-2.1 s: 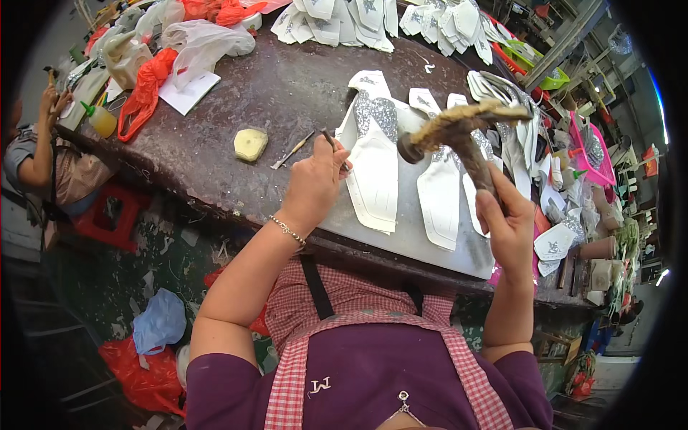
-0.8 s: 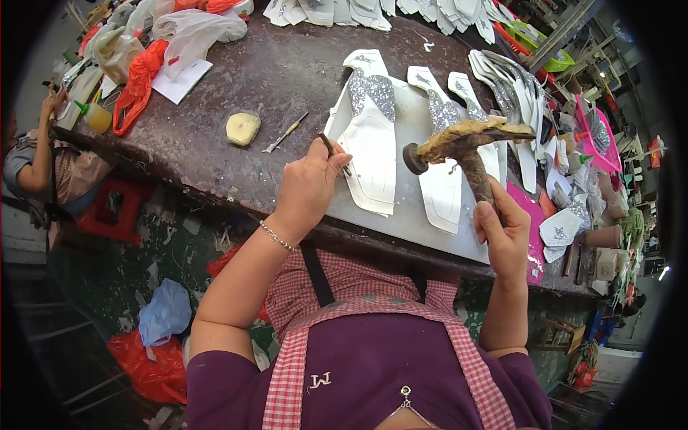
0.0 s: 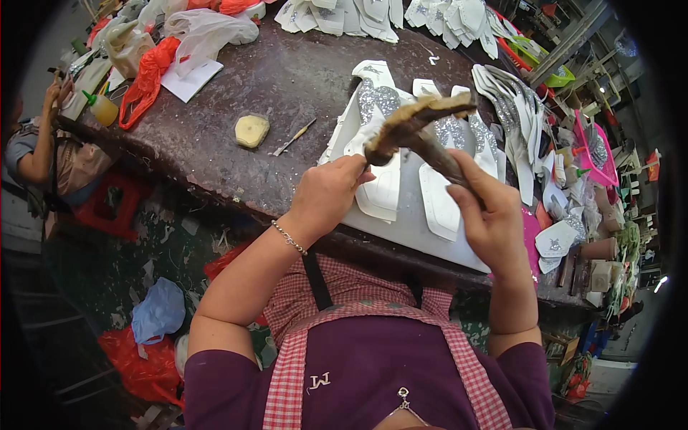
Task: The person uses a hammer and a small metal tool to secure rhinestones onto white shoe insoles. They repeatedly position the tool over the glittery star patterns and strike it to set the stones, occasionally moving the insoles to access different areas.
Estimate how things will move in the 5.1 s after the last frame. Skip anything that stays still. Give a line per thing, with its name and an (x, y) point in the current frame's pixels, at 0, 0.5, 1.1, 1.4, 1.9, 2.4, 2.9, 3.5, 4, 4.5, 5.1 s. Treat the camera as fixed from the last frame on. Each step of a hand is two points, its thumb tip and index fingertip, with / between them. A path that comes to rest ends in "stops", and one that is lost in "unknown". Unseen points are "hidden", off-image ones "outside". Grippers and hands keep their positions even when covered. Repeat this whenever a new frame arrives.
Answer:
wooden-handled claw hammer: (428, 145) (470, 168) (451, 153) (471, 171) (582, 185) (488, 193) (466, 197) (467, 197) (615, 187) (497, 190) (609, 202)
thick metal hole punch: (365, 164) (343, 167) (351, 169) (347, 178) (376, 184) (340, 171) (409, 149) (417, 152) (430, 154) (417, 150) (431, 165)
left hand: (368, 174)/(358, 170) (355, 176)/(348, 174) (360, 180)/(351, 178) (360, 188)/(352, 184) (375, 196)/(362, 195) (355, 170)/(352, 172) (416, 155)/(410, 155) (426, 164)/(412, 159) (431, 166)/(422, 160) (426, 157)/(417, 156) (434, 177)/(423, 171)
right hand: (457, 188)/(456, 158) (479, 214)/(480, 185) (469, 201)/(475, 165) (480, 217)/(481, 188) (557, 224)/(565, 170) (492, 231)/(496, 210) (473, 230)/(480, 206) (474, 229)/(480, 206) (586, 207)/(594, 166) (499, 228)/(501, 206) (595, 231)/(592, 186)

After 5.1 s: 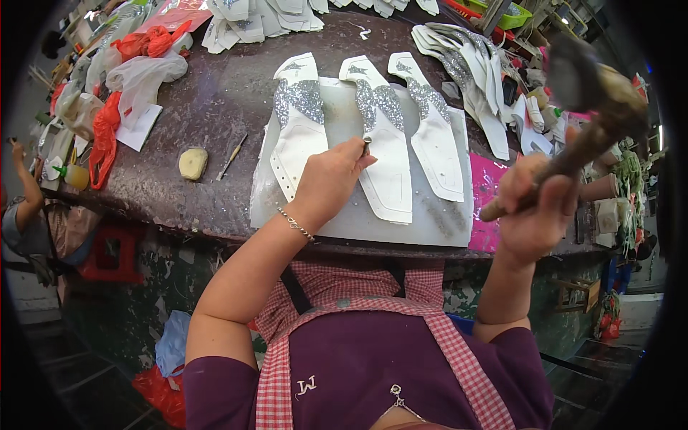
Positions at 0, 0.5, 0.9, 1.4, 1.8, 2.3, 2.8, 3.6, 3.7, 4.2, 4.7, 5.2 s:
wooden-handled claw hammer: (583, 140) (453, 150) (532, 120) (466, 151) (463, 170) (464, 162) (446, 152) (608, 203) (598, 199) (480, 180) (605, 230) (482, 175)
thick metal hole punch: (364, 147) (352, 151) (355, 155) (352, 158) (354, 162) (362, 167) (371, 167) (375, 181) (380, 180) (365, 184) (384, 192) (358, 167)
left hand: (370, 159)/(357, 156) (359, 157)/(351, 157) (363, 167)/(353, 165) (358, 161)/(351, 162) (360, 163)/(354, 166) (370, 181)/(361, 175) (372, 178)/(363, 177) (377, 194)/(370, 189) (379, 194)/(372, 189) (374, 194)/(365, 192) (384, 205)/(376, 200) (370, 171)/(365, 173)
right hand: (570, 181)/(556, 123) (463, 193)/(465, 167) (523, 171)/(518, 132) (479, 195)/(483, 167) (472, 213)/(476, 186) (473, 208)/(474, 178) (473, 194)/(474, 157) (557, 215)/(545, 165) (531, 213)/(527, 168) (485, 223)/(488, 192) (566, 238)/(571, 189) (489, 213)/(492, 189)

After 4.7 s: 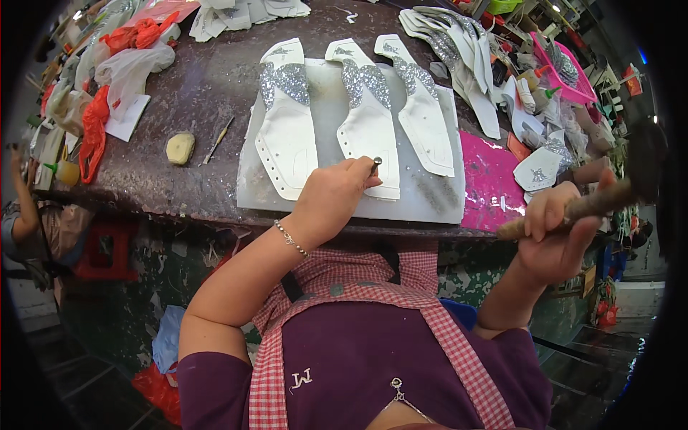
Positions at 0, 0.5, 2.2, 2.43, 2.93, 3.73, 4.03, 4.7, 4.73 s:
wooden-handled claw hammer: (607, 197) (474, 150) (547, 80) (485, 92) (497, 110) (503, 122) (576, 117) (500, 138) (501, 137)
thick metal hole punch: (374, 168) (344, 142) (410, 100) (395, 97) (398, 106) (404, 113) (405, 113) (402, 117) (402, 118)
left hand: (374, 181)/(366, 175) (358, 145)/(354, 148) (414, 112)/(403, 108) (406, 105)/(393, 105) (410, 114)/(397, 113) (417, 122)/(402, 121) stops
right hand: (567, 206)/(568, 155) (484, 189)/(486, 165) (523, 118)/(521, 91) (498, 129)/(500, 106) (507, 149)/(507, 128) (507, 164)/(510, 142) (564, 158)/(562, 127) (507, 177)/(510, 156) (508, 178)/(510, 157)

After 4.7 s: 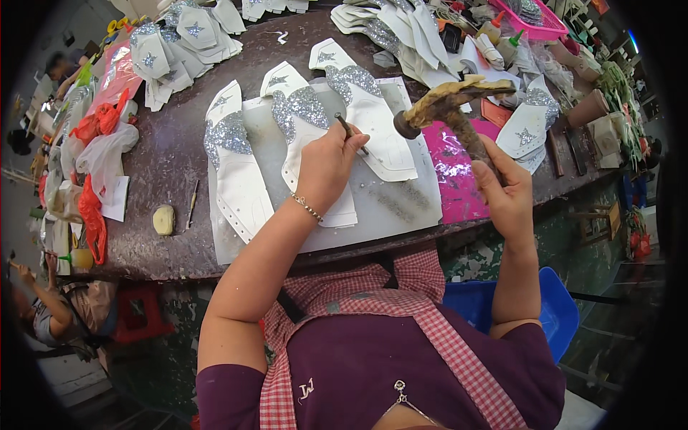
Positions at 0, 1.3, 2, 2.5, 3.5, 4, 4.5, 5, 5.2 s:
wooden-handled claw hammer: (456, 119) (484, 110) (481, 129) (565, 121) (383, 157) (354, 172) (348, 173) (225, 96) (249, 99)
thick metal hole punch: (348, 131) (363, 138) (371, 147) (395, 151) (218, 210) hidden hidden hidden hidden
thin metal punch: (192, 205) (192, 205) (192, 205) (192, 205) (196, 192) (215, 171) (222, 167) (232, 156) (216, 163)
left hand: (361, 137)/(352, 139) (375, 149)/(361, 151) (381, 158)/(369, 157) (395, 165)/(385, 161) (201, 192)/(192, 194) (218, 169)/(218, 163) (228, 163)/(226, 167) (243, 162)/(235, 164) (231, 163)/(232, 171)
right hand: (474, 165)/(473, 139) (499, 161)/(497, 128) (493, 174)/(494, 146) (524, 168)/(518, 127) (406, 198)/(402, 167) (378, 212)/(374, 180) (372, 209)/(368, 181) (271, 129)/(260, 96) (293, 137)/(284, 101)

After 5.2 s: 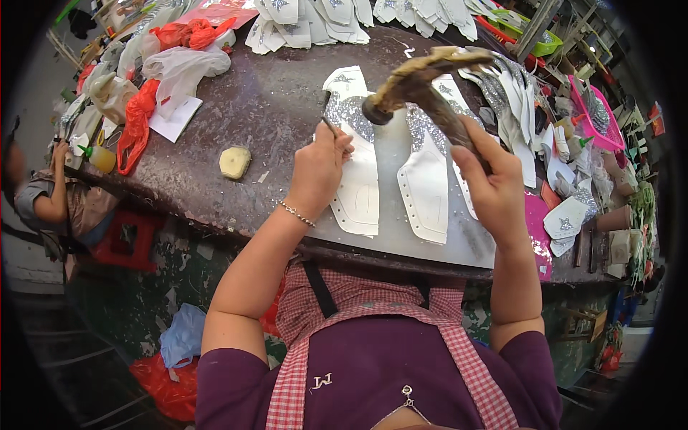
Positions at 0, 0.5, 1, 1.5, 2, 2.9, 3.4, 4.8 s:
wooden-handled claw hammer: (430, 100) (428, 139) (416, 127) (448, 145) (548, 78) (511, 188) (591, 147) (510, 167)
thin metal punch: (334, 132) (341, 143) (353, 148) (340, 156) (353, 158) (420, 142) (435, 149) (424, 163)
left hand: (348, 141)/(342, 148) (354, 149)/(343, 154) (358, 153)/(345, 156) (349, 163)/(343, 162) (357, 170)/(351, 168) (423, 150)/(415, 152) (431, 158)/(422, 157) (426, 172)/(414, 173)
right hand: (456, 152)/(456, 119) (448, 185)/(449, 156) (448, 168)/(446, 134) (462, 194)/(465, 168) (539, 146)/(534, 91) (512, 228)/(513, 203) (569, 185)/(571, 149) (517, 211)/(522, 185)

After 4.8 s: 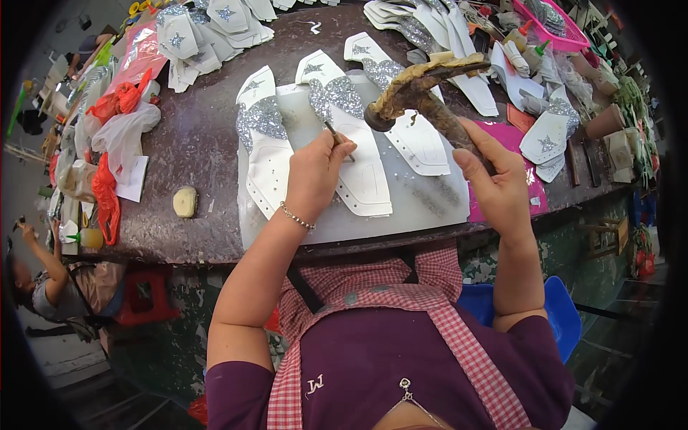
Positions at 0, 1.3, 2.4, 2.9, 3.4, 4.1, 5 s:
wooden-handled claw hammer: (432, 107) (503, 124) (504, 83) (510, 75) (553, 66) (493, 151) (487, 170)
thin metal punch: (339, 140) (389, 88) (394, 95) (383, 91) (406, 106) (268, 77) (261, 82)
white glitter shoe panel with star: (265, 146) (265, 146) (265, 146) (265, 146) (265, 146) (265, 146) (297, 118)
white glitter shoe panel with star: (407, 120) (407, 120) (407, 120) (407, 120) (407, 120) (407, 120) (379, 146)
left hand: (351, 146)/(340, 151) (400, 93)/(390, 97) (402, 104)/(395, 106) (400, 96)/(395, 106) (412, 117)/(405, 116) (278, 89)/(285, 80) (244, 115)/(233, 107)
right hand: (457, 155)/(456, 122) (500, 166)/(499, 145) (500, 127)/(500, 105) (502, 120)/(503, 92) (536, 112)/(531, 86) (509, 181)/(511, 161) (364, 119)/(368, 124)

